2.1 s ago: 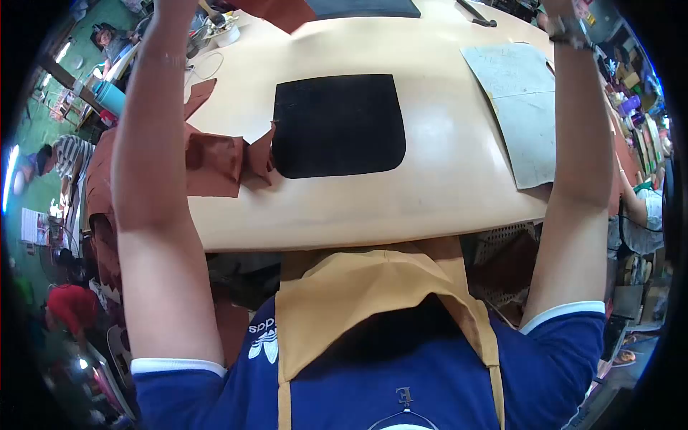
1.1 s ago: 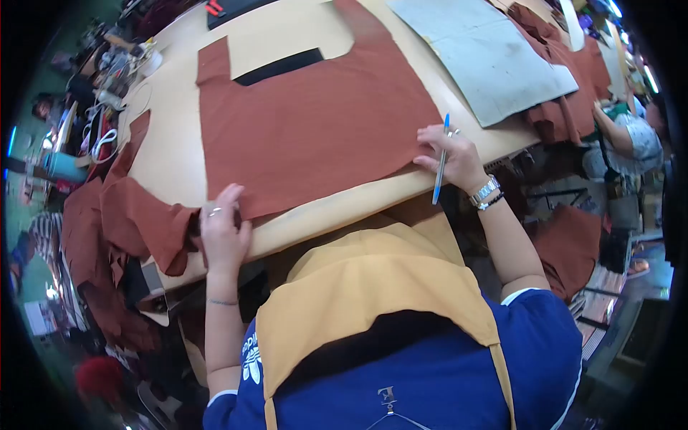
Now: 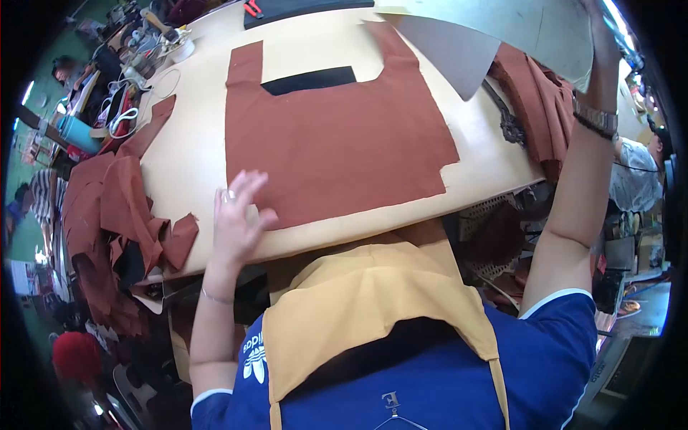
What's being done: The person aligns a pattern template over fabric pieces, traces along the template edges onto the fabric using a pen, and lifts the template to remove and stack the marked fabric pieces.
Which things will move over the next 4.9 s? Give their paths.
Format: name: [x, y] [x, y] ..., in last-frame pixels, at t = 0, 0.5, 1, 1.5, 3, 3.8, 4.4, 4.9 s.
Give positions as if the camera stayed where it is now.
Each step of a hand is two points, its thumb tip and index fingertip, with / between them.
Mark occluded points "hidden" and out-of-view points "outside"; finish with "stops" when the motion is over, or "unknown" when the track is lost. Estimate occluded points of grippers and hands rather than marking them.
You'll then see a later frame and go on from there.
pale grey pattern template: [500, 32] [374, 76] [341, 137] [343, 138] [338, 145] stops
blue ballpoint pen: hidden hidden [464, 141] [455, 132] [476, 109] [357, 73] [356, 74] [289, 65]
left hand: [277, 215]/[261, 176] [240, 120]/[248, 106] [242, 173]/[230, 160] [242, 176]/[230, 164] [261, 141]/[247, 123] [318, 117]/[312, 91] [298, 126]/[286, 104] [299, 125]/[278, 101]
right hand: [565, 0]/outside [507, 12]/[484, 4] [443, 134]/[449, 120] [435, 129]/[442, 115] [464, 86]/[447, 88] [335, 81]/[339, 81] [335, 79]/[338, 80] [271, 78]/[274, 78]

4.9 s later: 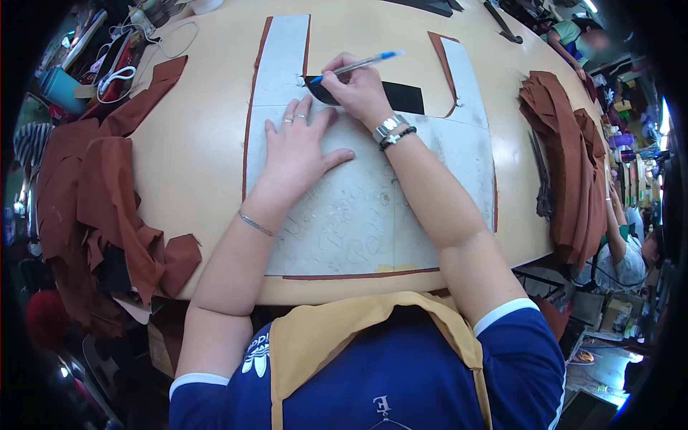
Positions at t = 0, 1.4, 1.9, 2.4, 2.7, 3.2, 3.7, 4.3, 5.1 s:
pale grey pattern template: [371, 188] [371, 188] [371, 188] [371, 188] [371, 188] [371, 188] [371, 188] [371, 188] [402, 176]
blue ballpoint pen: [353, 67] [491, 115] [491, 114] [420, 114] [411, 101] [406, 92] [409, 99] [481, 124] [540, 213]
left hand: [349, 154]/[327, 111] [346, 153]/[327, 110] [345, 152]/[328, 110] [374, 148]/[364, 138] [371, 145]/[364, 144] [368, 138]/[365, 136] [370, 141]/[366, 139] [363, 160]/[351, 120] [310, 139]/[266, 108]
right hand: [326, 77]/[328, 76] [470, 107]/[469, 107] [470, 105]/[470, 106] [388, 134]/[401, 110] [388, 132]/[408, 96] [405, 123]/[411, 93] [407, 116]/[408, 93] [461, 108]/[453, 104] [527, 187]/[528, 169]

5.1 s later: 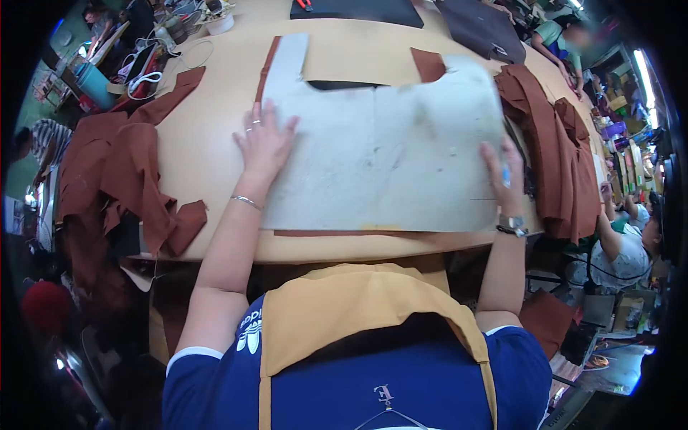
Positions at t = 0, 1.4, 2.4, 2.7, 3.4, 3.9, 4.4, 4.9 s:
rust-brown fabric bag panel: [333, 233] [191, 339] [203, 340] stops
rust-brown fabric bag panel: [142, 172] [142, 172] [142, 172] [142, 172] [285, 147] [300, 142] [347, 138] [336, 134]
pale grey pattern template: [378, 156] [515, 133] stops
blue ballpoint pen: [505, 170] [422, 167] [421, 166] [421, 167] [440, 161] [382, 166] [442, 123] [503, 176]
left hand: [300, 125]/[267, 104] [170, 391]/[172, 385] [132, 298]/[120, 301] [155, 210]/[120, 196] [262, 176]/[255, 136] [265, 146]/[267, 135] [320, 106]/[308, 96] [395, 53]/[371, 66]
right hand: [486, 146]/[487, 134] [400, 169]/[405, 143] [402, 168]/[408, 142] [403, 170]/[408, 144] [421, 153]/[431, 137] [353, 183]/[360, 148] [432, 109]/[419, 92] [474, 131]/[476, 86]

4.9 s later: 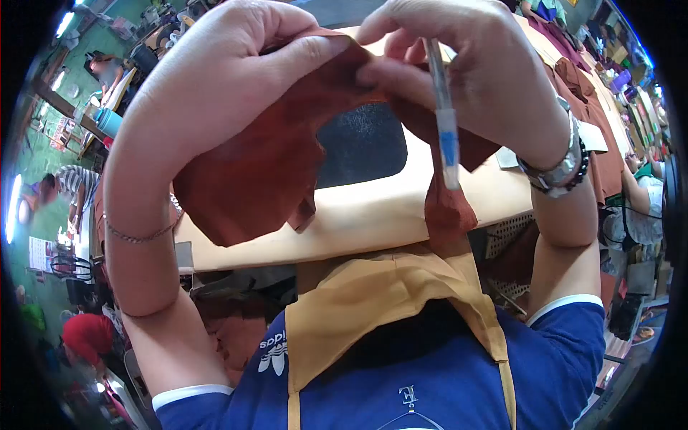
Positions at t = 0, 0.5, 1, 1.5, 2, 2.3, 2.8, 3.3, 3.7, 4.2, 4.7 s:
rust-brown fabric bag panel: [306, 118] [346, 97] [359, 60] [340, 68] [366, 77] outside [353, 105] [363, 158] [373, 223] stops
pale grey pattern template: [589, 138] [589, 138] [589, 138] [589, 138] [589, 138] [589, 138] [589, 138] [589, 138] [475, 63] [405, 43] [366, 140]
blue ballpoint pen: [442, 107] [430, 70] [442, 67] [424, 52] outside [467, 50] [457, 129] [554, 179] [540, 165] [518, 147] [491, 127]
left hand: [320, 43]/[314, 59] [351, 39]/[339, 38] [305, 0]/[317, 14] [320, 12]/[320, 18] [250, 39]/[240, 47] outside [288, 157]/[296, 146] [293, 224]/[298, 211] [296, 225]/[291, 225] [299, 110]/[312, 103] [269, 168]/[256, 155]
right hand: [391, 75]/[390, 42] [406, 28]/[400, 22] [422, 73]/[421, 64] [416, 54]/[408, 30] outside outside [449, 127]/[444, 121] [549, 159]/[558, 165] [565, 97]/[569, 93] outside [465, 118]/[471, 101]

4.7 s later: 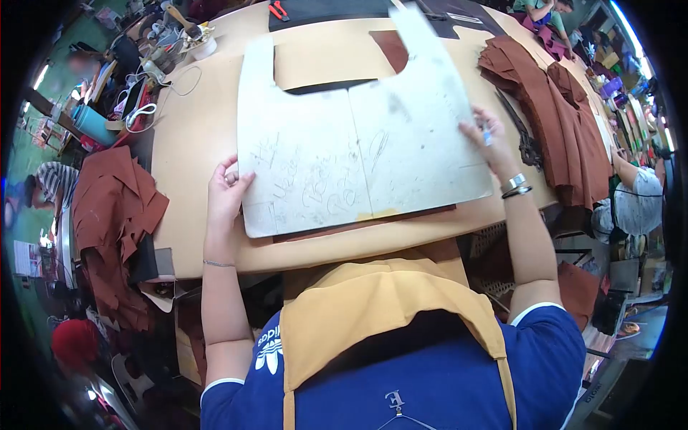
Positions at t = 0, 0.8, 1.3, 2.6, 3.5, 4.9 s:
pale grey pattern template: [358, 145] [352, 151] [355, 153] [352, 158] stops
blue ballpoint pen: [486, 133] [464, 133] [471, 138] [381, 81] [357, 74] [389, 69]
left hand: [252, 171]/[238, 156] [250, 176]/[237, 162] [247, 175]/[240, 162] [331, 120]/[328, 101] [312, 130]/[292, 109] [313, 131]/[293, 108]
right hand: [460, 122]/[466, 105] [441, 137]/[451, 125] [453, 139]/[458, 128] [360, 86]/[361, 86] [335, 77]/[336, 78] [384, 66]/[385, 68]

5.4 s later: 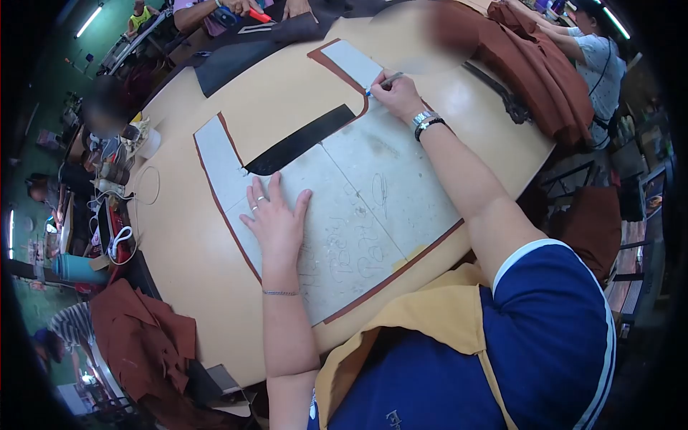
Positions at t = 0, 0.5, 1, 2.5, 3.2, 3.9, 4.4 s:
rust-brown fabric bag panel: [387, 282] [387, 282] [387, 282] [387, 282] [387, 282] [363, 223] [234, 415]
pale grey pattern template: [355, 199] [356, 203] [347, 215] [355, 199] [383, 161] [514, 76] [514, 76]
blue ballpoint pen: [384, 83] [367, 73] [263, 140] [472, 143] [545, 129] [469, 135] [453, 133]
left hand: [307, 193]/[274, 177] [309, 199]/[265, 181] [314, 203]/[264, 183] [290, 217]/[232, 207] [254, 216]/[221, 219] [240, 224]/[234, 231] outside
right hand: [373, 87]/[376, 88] [341, 82]/[340, 83] [249, 164]/[252, 162] [448, 141]/[451, 127] [509, 112]/[507, 99] [452, 132]/[453, 107] [433, 137]/[428, 114]

